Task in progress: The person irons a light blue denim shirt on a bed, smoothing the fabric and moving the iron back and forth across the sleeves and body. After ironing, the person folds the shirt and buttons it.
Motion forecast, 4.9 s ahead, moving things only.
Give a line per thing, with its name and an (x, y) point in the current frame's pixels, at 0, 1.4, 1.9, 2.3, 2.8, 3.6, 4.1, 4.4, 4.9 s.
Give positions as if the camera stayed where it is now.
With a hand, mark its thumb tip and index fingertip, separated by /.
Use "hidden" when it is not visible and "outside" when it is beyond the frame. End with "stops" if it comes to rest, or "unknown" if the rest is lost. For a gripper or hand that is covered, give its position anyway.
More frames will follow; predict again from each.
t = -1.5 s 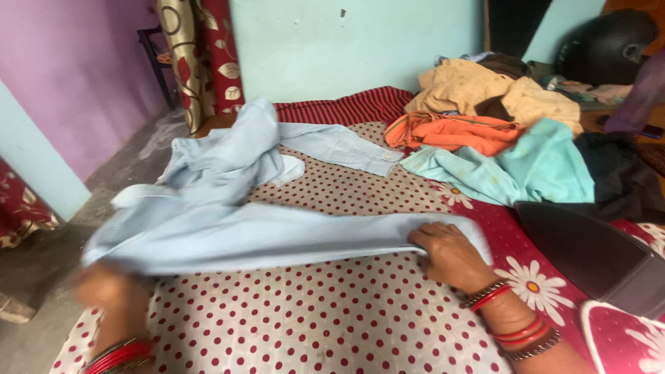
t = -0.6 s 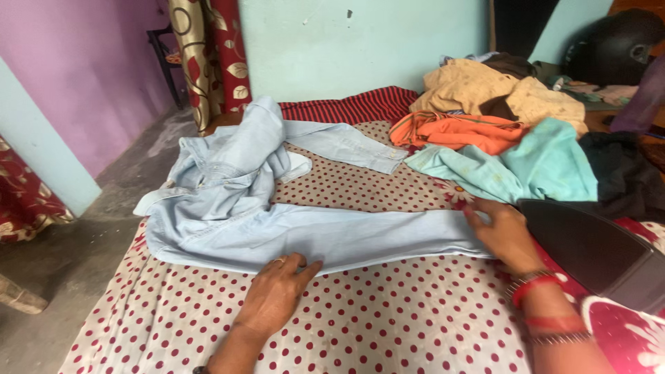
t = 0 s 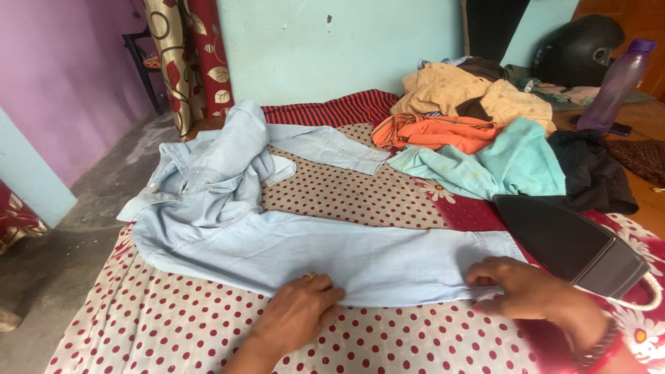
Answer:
light blue denim shirt: (241, 215) (233, 186) (229, 194) (227, 199) (228, 202) (229, 195) (248, 186) stops
left hand: (329, 306)/(337, 288) (272, 201)/(278, 184) (268, 241)/(252, 219) (160, 241)/(152, 272) (154, 244)/(148, 247) (285, 224)/(272, 205) (294, 226)/(279, 201) (317, 242)/(313, 217) (318, 228)/(316, 214)
right hand: (474, 295)/(467, 278) (368, 228)/(368, 205) (340, 265)/(332, 233) (339, 264)/(332, 235) (338, 264)/(331, 235) (340, 263)/(333, 235) (330, 282)/(315, 251) (337, 258)/(330, 237) (426, 280)/(418, 244)

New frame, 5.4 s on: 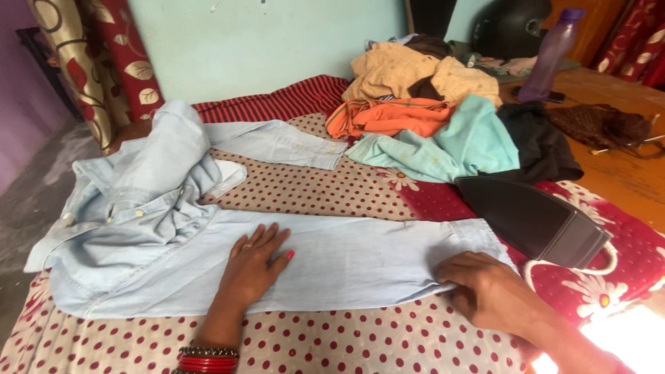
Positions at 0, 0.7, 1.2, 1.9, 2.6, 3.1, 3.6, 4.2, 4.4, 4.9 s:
white and grey electric iron: (534, 219) (534, 219) (534, 219) (527, 219) (315, 256) (247, 237) (241, 234) (201, 268) (177, 282) (151, 296)
left hand: (288, 256)/(285, 231) (305, 267)/(293, 233) (302, 266)/(295, 233) (286, 267)/(277, 244) (218, 284)/(192, 257) (220, 276)/(210, 248) (193, 277)/(171, 255) (91, 297)/(44, 303) (86, 312)/(37, 303) (51, 316)/(25, 305)
right hand: (452, 295)/(435, 272) (429, 238)/(436, 208) (553, 188)/(548, 179) (526, 199)/(528, 186) (319, 232)/(323, 212) (256, 217)/(262, 198) (248, 216)/(249, 196) (203, 253)/(206, 237) (180, 265)/(183, 246) (154, 278)/(156, 261)

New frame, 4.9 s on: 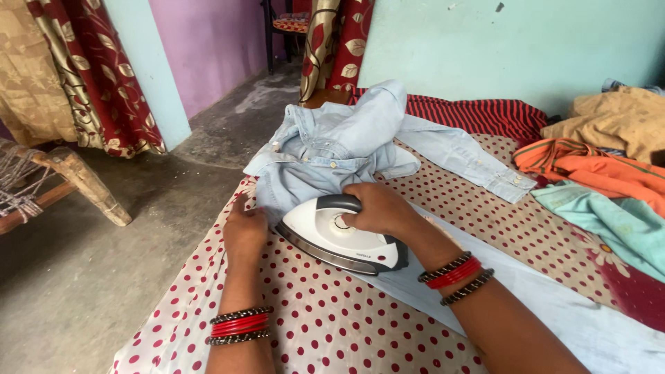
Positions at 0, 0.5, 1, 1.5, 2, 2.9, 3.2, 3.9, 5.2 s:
white and grey electric iron: (341, 236) (336, 239) (357, 238) (409, 233) (449, 217) (481, 303) (481, 310) (437, 226) (354, 240)
left hand: (259, 212)/(244, 195) (256, 212)/(250, 199) (282, 218)/(259, 199) (277, 219)/(256, 198) (276, 216)/(256, 194) (286, 211)/(260, 180) (362, 236)/(361, 211) (352, 235)/(347, 213) (268, 207)/(247, 196)
right hand: (345, 222)/(347, 208) (346, 226)/(336, 205) (364, 222)/(361, 196) (418, 216)/(419, 197) (460, 201)/(463, 184) (495, 292)/(496, 277) (496, 296)/(497, 282) (448, 212)/(449, 189) (360, 227)/(357, 205)

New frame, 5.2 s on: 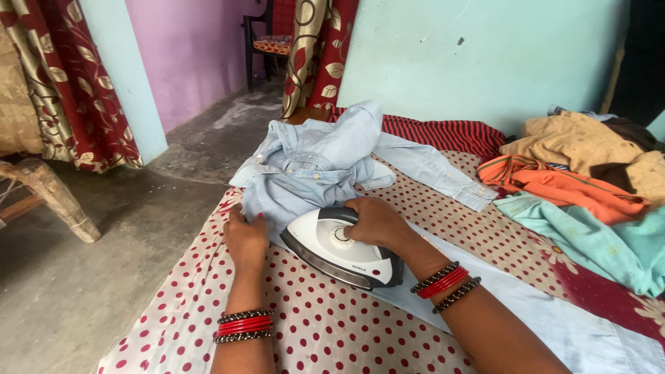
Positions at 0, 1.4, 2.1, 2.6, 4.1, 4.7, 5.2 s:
white and grey electric iron: (342, 248) (488, 306) (487, 298) (443, 249) (469, 286) (467, 256) (505, 315)
left hand: (259, 216)/(238, 205) (281, 227)/(235, 198) (330, 229)/(322, 204) (359, 260)/(354, 234) (389, 237)/(387, 222) stops
right hand: (348, 235)/(344, 215) (492, 289)/(485, 266) (499, 284)/(499, 268) (452, 236)/(453, 218) (482, 273)/(479, 248) (477, 245)/(475, 227) (516, 304)/(512, 288)

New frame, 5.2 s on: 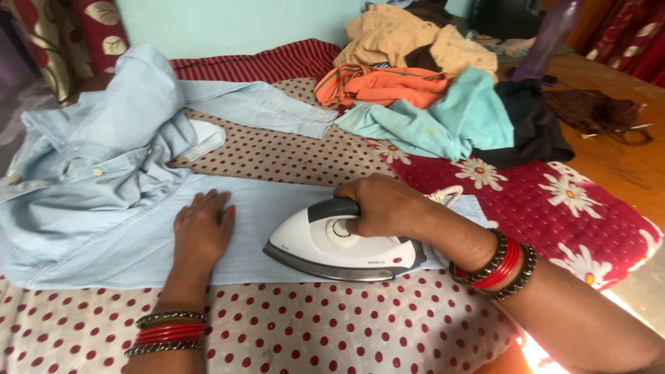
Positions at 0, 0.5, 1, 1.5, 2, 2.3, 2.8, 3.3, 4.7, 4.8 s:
white and grey electric iron: (343, 242) (477, 156) (445, 220) (430, 197) (425, 235) (418, 242) (386, 198) (362, 185) (472, 224) (477, 220)
right hand: (347, 228)/(344, 212) (474, 149)/(475, 127) (459, 203)/(452, 181) (436, 185)/(433, 171) (432, 222)/(427, 210) (426, 228)/(422, 212) (393, 182)/(387, 166) (368, 169)/(361, 153) (470, 209)/(477, 187) (479, 204)/(487, 183)

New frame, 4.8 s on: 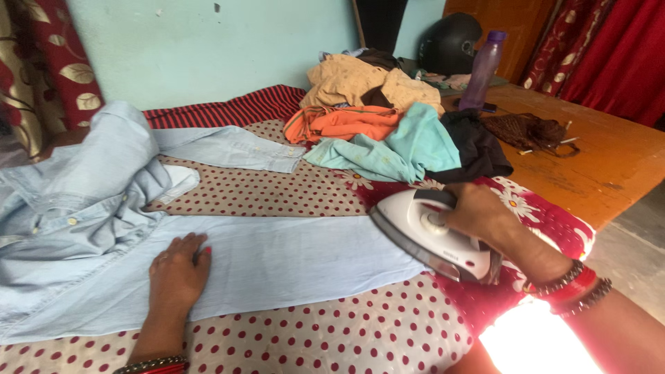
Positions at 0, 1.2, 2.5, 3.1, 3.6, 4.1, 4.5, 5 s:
light blue denim shirt: (146, 222) (146, 222) (146, 222) (146, 222) (146, 222) (138, 233) (134, 232) (133, 233)
white and grey electric iron: (434, 236) (443, 249) (356, 229) (288, 223) (249, 220) (239, 222) (224, 221) (204, 226)
left hand: (206, 250)/(202, 235) (240, 257)/(238, 239) (202, 257)/(193, 239) (180, 259)/(170, 243) (139, 266)/(126, 250) (6, 324)/outside outside (54, 287)/(51, 287)
right hand: (433, 221)/(439, 202) (448, 234)/(449, 216) (359, 218)/(356, 205) (292, 209)/(283, 194) (251, 205)/(245, 191) (241, 206)/(234, 192) (222, 204)/(218, 186) (202, 209)/(197, 194)

